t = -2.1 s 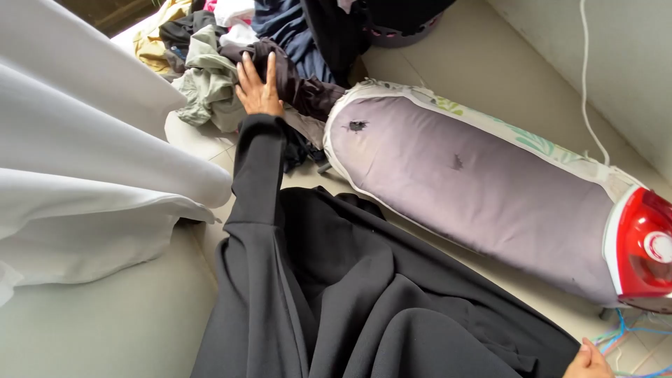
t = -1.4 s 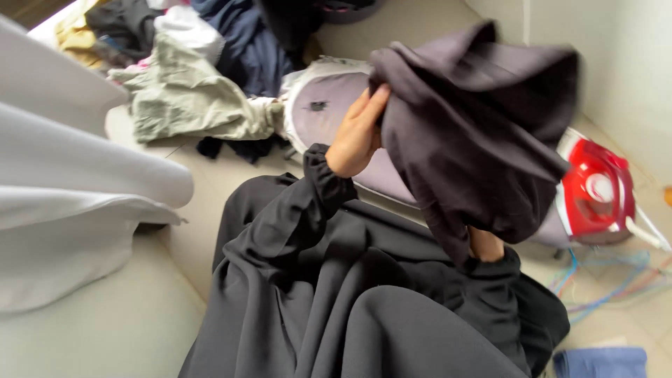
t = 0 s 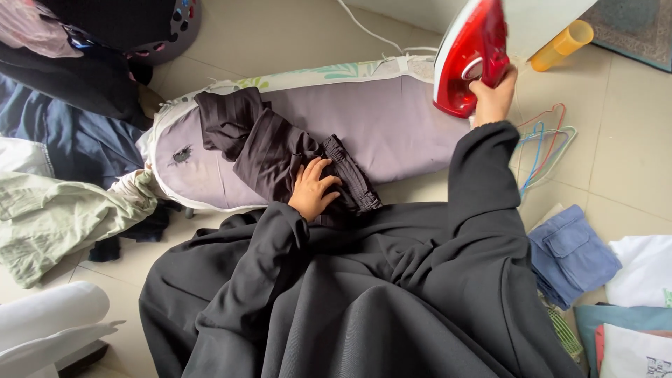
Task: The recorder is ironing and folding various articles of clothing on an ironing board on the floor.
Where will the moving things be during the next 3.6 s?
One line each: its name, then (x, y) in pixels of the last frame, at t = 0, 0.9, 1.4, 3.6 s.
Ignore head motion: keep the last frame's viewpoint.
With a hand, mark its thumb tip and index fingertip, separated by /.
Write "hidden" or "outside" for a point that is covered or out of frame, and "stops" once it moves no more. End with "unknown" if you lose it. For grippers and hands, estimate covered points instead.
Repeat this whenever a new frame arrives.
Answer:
dark brown pants: (284, 155) (280, 139) (386, 122) (340, 51)
red and white iron: (472, 58) (449, 127) stops
left hand: (338, 195)/(339, 183) (346, 152)/(339, 134) (298, 105)/(260, 55) (146, 41)/(142, 5)
right hand: (473, 82)/(495, 57) (373, 197)/(381, 188) (496, 67)/outside outside

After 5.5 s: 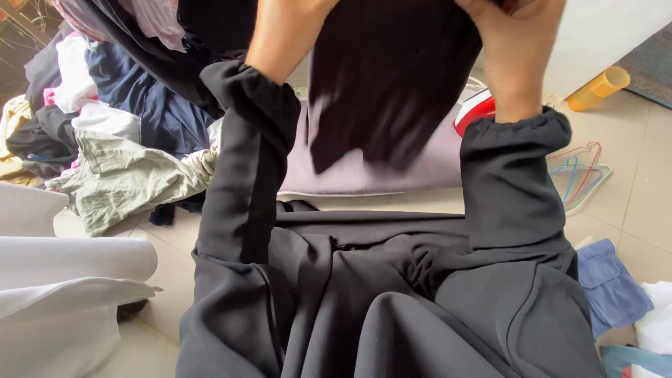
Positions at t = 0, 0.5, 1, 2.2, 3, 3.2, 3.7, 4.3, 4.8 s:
dark brown pants: (388, 79) (373, 156) (358, 171) (363, 149) (362, 162) (361, 170) (351, 180) (357, 177) (319, 203)
right hand: (460, 3)/outside (404, 228)/(381, 218) (355, 159)/(355, 150) (389, 205)/(411, 171) (380, 228)/(378, 201) (391, 238)/(378, 223) (379, 160)/(389, 163) (356, 167)/(360, 146) (340, 183)/(334, 175)

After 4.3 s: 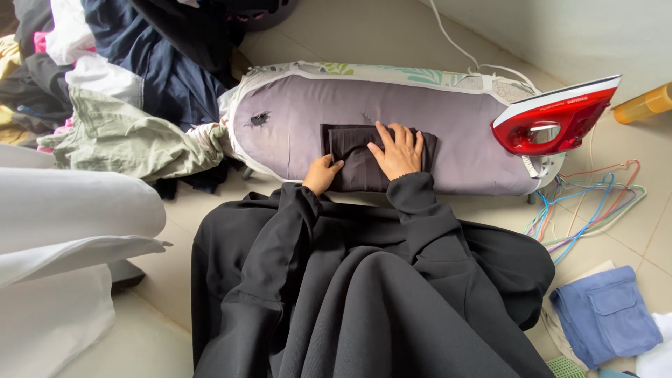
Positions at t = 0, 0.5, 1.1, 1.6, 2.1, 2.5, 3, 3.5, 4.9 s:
dark brown pants: (373, 158) (336, 180) (167, 227) (162, 206) stops
light green Polo T-shirt: (121, 142) (121, 142) (121, 142) (121, 142) (187, 157) (371, 208) (375, 78) (332, 83) (303, 78)
pale pink underwear: (207, 142) (207, 142) (207, 142) (207, 142) (242, 109) (460, 213) (553, 127) (454, 157) (392, 146)
left hand: (343, 162)/(333, 166) (315, 191)/(324, 198) (171, 230)/(150, 234) (208, 185)/(160, 159) (291, 157)/(292, 140) (350, 171)/(365, 164) (311, 18)/outside (351, 151)/(350, 117) (351, 157)/(357, 145)
right hand: (371, 146)/(379, 123) (356, 161)/(348, 152) (299, 177)/(292, 169) (335, 173)/(329, 166) (362, 162)/(355, 152) (433, 138)/(425, 119) (492, 81)/(493, 70) (455, 196)/(478, 184) (425, 159)/(432, 152)

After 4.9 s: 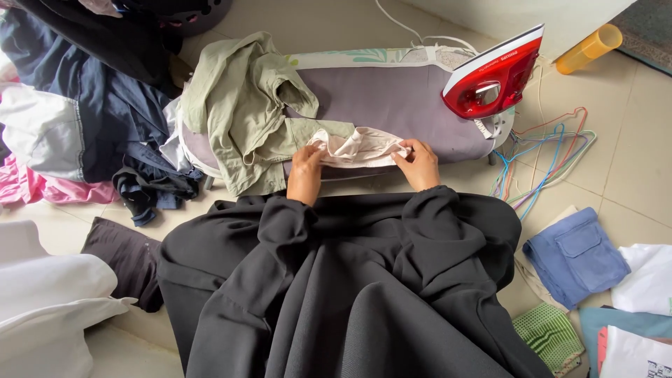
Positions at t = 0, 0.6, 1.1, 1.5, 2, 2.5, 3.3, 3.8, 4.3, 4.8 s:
pale pink underwear: (359, 148) (381, 130) (407, 52) (390, 126) (379, 137) (376, 123) (386, 139) (407, 156) (602, 238) (542, 293)
left hand: (320, 167)/(324, 153) (326, 150)/(326, 137) (310, 95)/(311, 81) (323, 112)/(327, 101) (335, 149)/(332, 157) (359, 128)/(352, 105) (389, 153)/(381, 130) (389, 151)/(393, 146) (365, 164)/(371, 158) (363, 168)/(367, 162)
right hand: (395, 154)/(401, 146) (440, 114)/(441, 112) (484, 109)/(484, 96) (453, 113)/(452, 102) (431, 163)/(429, 157) (382, 114)/(388, 97) (380, 139)/(379, 134) (408, 157)/(402, 141) (577, 234)/(576, 223) (525, 286)/(539, 288)

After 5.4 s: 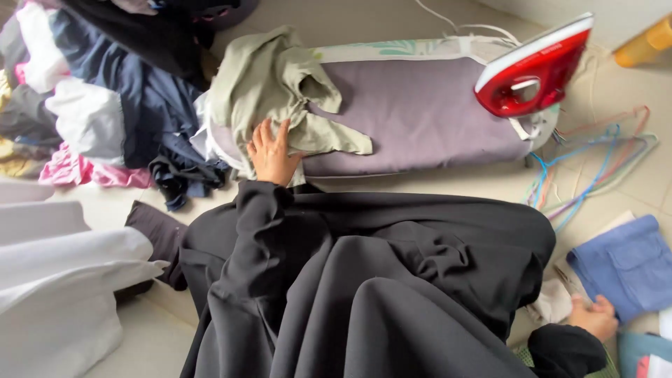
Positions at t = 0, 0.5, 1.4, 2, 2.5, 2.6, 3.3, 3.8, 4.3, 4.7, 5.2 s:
red and white iron: (532, 77) (532, 77) (532, 77) (532, 77) (532, 77) (532, 77) (532, 77) (532, 77) (532, 77) (523, 52) (439, 89)
light green Polo T-shirt: (278, 97) (294, 120) (438, 186) (333, 129) (329, 139) (321, 143) (307, 147) (307, 142) (310, 142) (330, 151) (330, 151)
left hand: (301, 147)/(291, 119) (321, 146)/(325, 126) (176, 235)/(214, 217) (236, 85)/(238, 64) (259, 138)/(238, 119) (239, 152)/(222, 134) (384, 93)/(393, 80) (422, 72)/(421, 68) (438, 130)/(440, 101) (365, 128)/(359, 101) (348, 122)/(339, 99)
right hand: (572, 297)/(595, 301) (389, 187)/(402, 137) (650, 183)/(635, 154) (456, 86)/(457, 71) (395, 151)/(404, 150) (404, 164)/(412, 159) (439, 87)/(447, 94) (437, 89)/(445, 87) (494, 122)/(517, 118) (540, 67)/(568, 50) (418, 83)/(449, 70)

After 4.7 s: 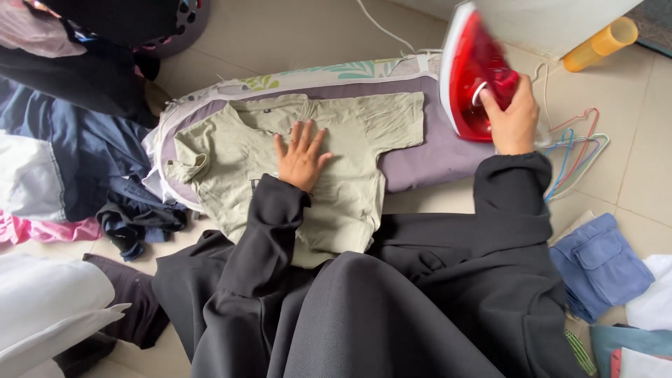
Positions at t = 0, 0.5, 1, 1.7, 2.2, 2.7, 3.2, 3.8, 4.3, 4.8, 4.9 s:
red and white iron: (478, 76) (402, 114) (414, 138) (389, 151) (346, 104) (354, 146) (350, 160) (268, 130) (283, 171) (244, 135) (251, 155)
left hand: (332, 156)/(323, 129) (314, 151)/(303, 128) (287, 133)/(278, 127) (283, 132)/(275, 130) (277, 131)/(269, 116) (235, 161)/(233, 146) (214, 166)/(200, 149) (197, 172)/(178, 171) (172, 177)/(166, 181) (165, 178)/(174, 181) (163, 175)/(164, 177)
right hand: (495, 89)/(518, 72) (381, 109)/(410, 95) (396, 145)/(412, 123) (375, 159)/(389, 136) (330, 108)/(348, 80) (337, 152)/(357, 130) (335, 170)/(347, 145) (248, 134)/(263, 110) (267, 177)/(282, 156) (228, 133)/(236, 107) (236, 154)/(239, 127)

